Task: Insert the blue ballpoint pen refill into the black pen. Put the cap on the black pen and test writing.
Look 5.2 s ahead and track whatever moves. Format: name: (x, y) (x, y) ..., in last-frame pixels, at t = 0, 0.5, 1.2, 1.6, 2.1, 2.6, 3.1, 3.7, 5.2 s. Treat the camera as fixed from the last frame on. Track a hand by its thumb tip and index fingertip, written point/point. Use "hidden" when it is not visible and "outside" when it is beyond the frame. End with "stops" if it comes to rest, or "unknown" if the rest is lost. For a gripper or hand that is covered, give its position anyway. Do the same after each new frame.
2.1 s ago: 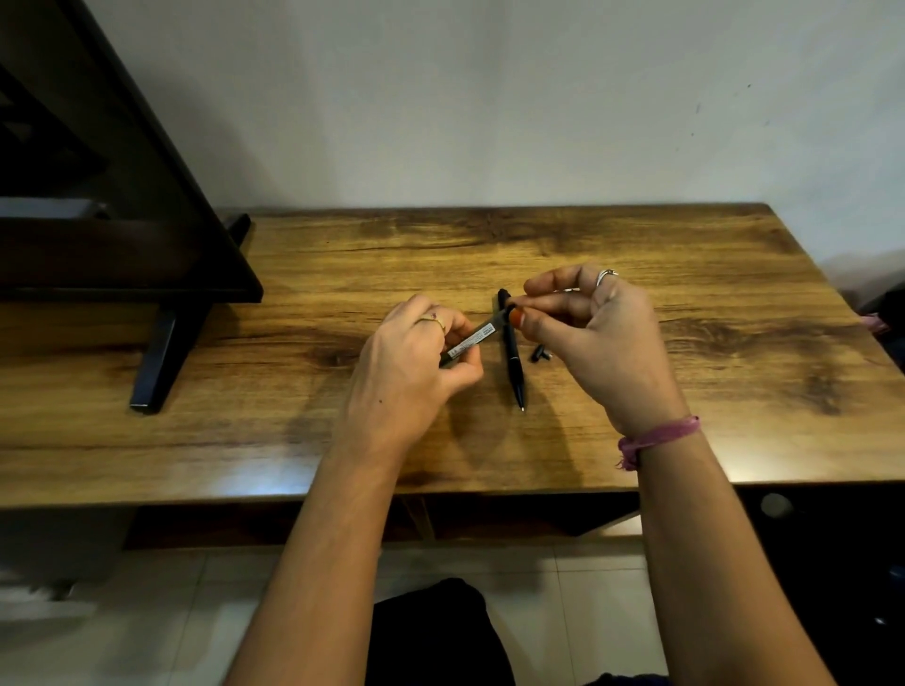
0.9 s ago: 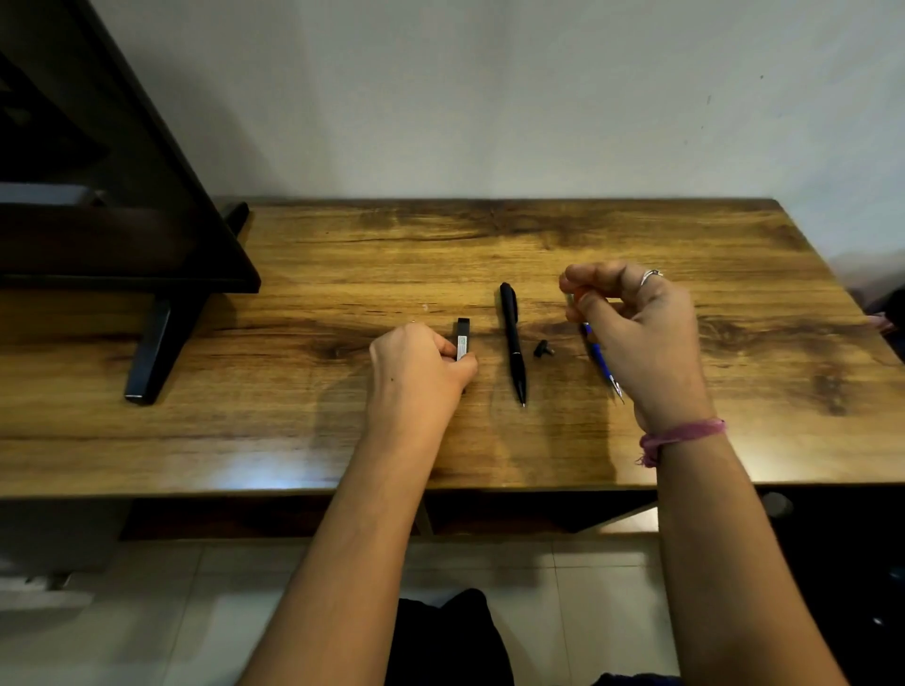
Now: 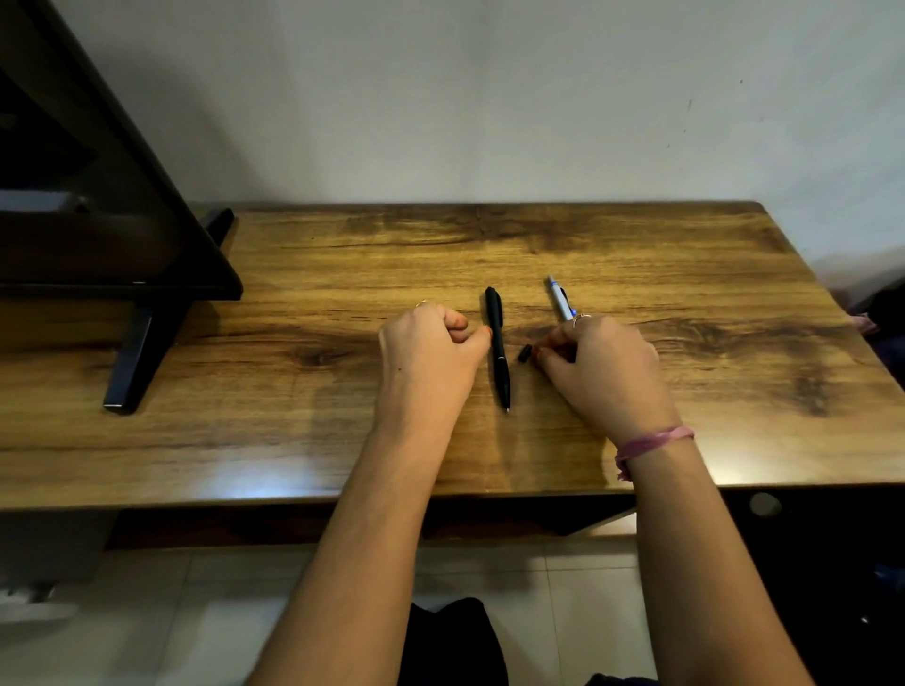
black pen: (499, 349) (502, 331) (523, 307) (535, 314) (535, 321) (536, 340) (534, 332) (503, 323) (529, 343)
small black pen cap: (525, 354) (525, 354) (525, 354) (525, 354) hidden hidden hidden (524, 353) (586, 245)
tiny metal pen plug: hidden hidden hidden (595, 223) (591, 246) (602, 269) (583, 249) (522, 233) (576, 262)
left hand: (490, 321)/(488, 338) (509, 319)/(490, 321) (528, 314)/(524, 293) (535, 335)/(541, 306) (528, 346)/(535, 321) (535, 350)/(544, 325) (533, 339)/(539, 320) (512, 329)/(510, 311) (524, 356)/(540, 338)
right hand: (537, 342)/(540, 346) (573, 309)/(569, 312) (597, 252)/(591, 232) (602, 230)/(589, 207) (599, 256)/(580, 236) (606, 268)/(592, 259) (594, 256)/(584, 233) (530, 322)/(543, 326) (603, 234)/(593, 210)

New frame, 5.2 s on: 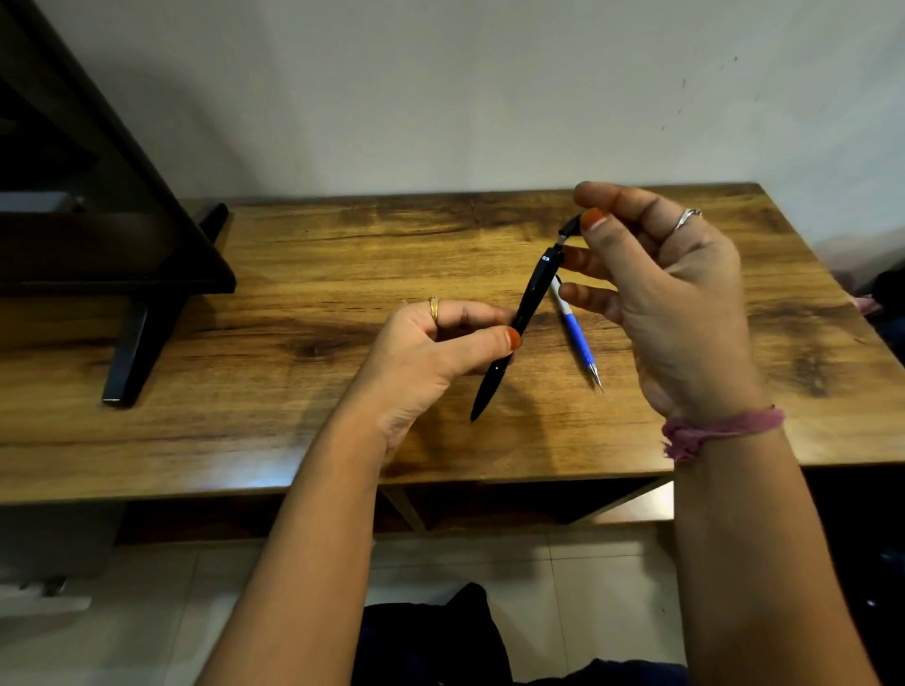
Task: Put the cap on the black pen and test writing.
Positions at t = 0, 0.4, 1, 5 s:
black pen: (518, 328) (517, 328) (514, 334) (637, 286)
small black pen cap: (571, 226) (572, 230) (560, 247) (711, 199)
left hand: (513, 341)/(528, 323) (513, 337)/(527, 322) (512, 340)/(528, 324) (399, 290)/(419, 310)
right hand: (588, 215)/(578, 191) (588, 217)/(575, 188) (569, 240)/(552, 216) (727, 187)/(663, 292)

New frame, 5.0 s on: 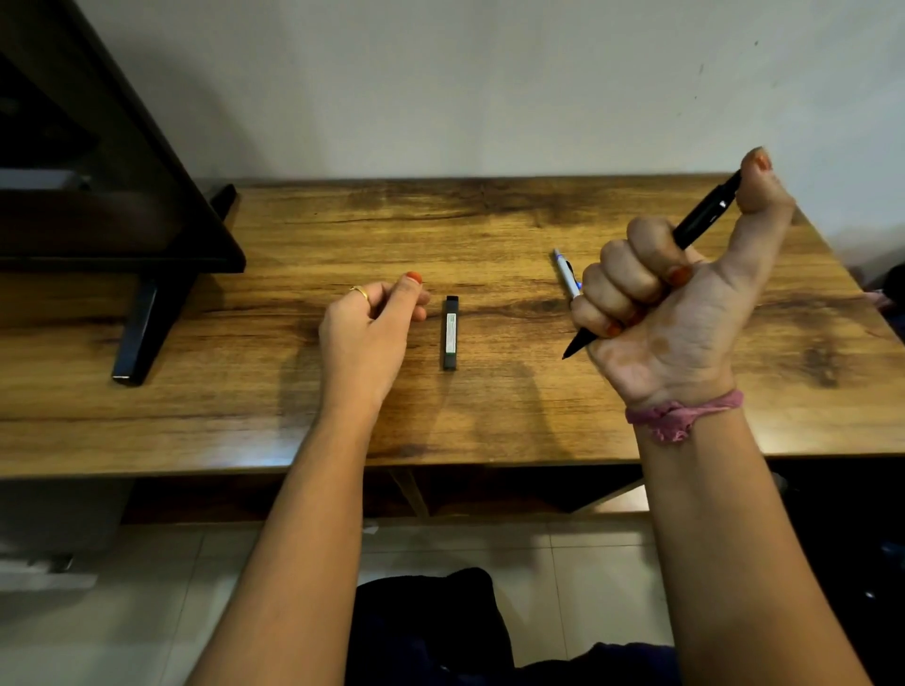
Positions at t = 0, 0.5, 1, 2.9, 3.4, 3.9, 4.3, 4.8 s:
black pen: (655, 269) (649, 269) (646, 270) (656, 271) (650, 266) (644, 262) (603, 256) (539, 310)
small black pen cap: (734, 181) (722, 183) (720, 186) (737, 191) (726, 195) (716, 198) (639, 171) (531, 234)
right hand: (751, 168)/(682, 274) (711, 180)/(667, 274) (726, 173)/(672, 272) (738, 183)/(684, 270) unknown

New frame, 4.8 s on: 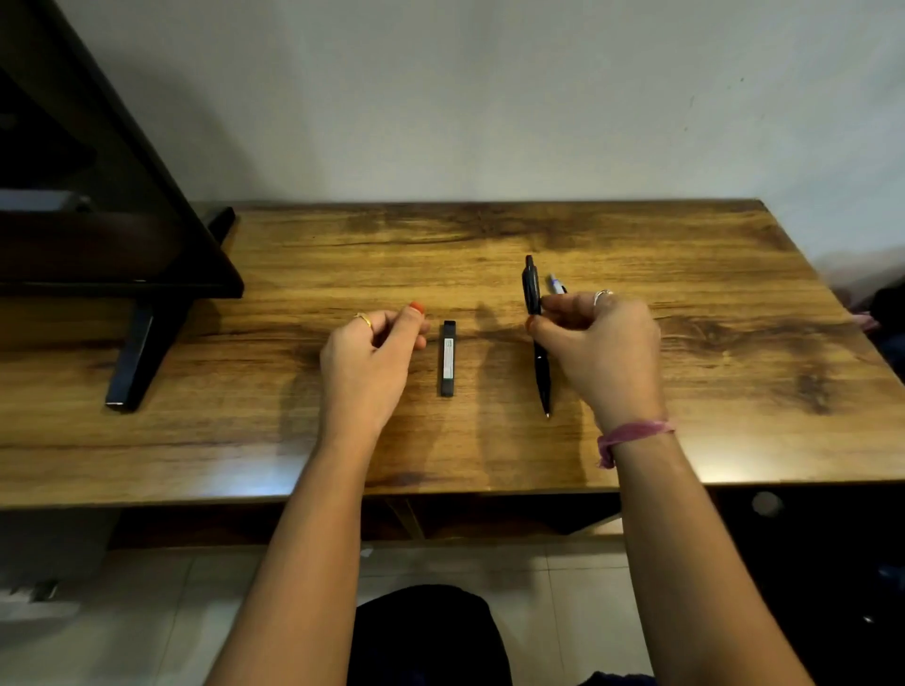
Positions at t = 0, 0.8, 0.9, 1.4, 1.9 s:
slim refill case with white label: (447, 358) (447, 358) (449, 357) (475, 352) (502, 349)
small black pen cap: (529, 262) (522, 281) stops
left hand: (413, 301)/(430, 326) (442, 323)/(441, 334) (450, 331)/(443, 337) (481, 348)/(475, 340) (510, 341)/(504, 339)
right hand: (531, 315)/(540, 299) (530, 313)/(540, 302) (539, 308)/(549, 297) (589, 304)/(588, 290) (590, 306)/(592, 291)

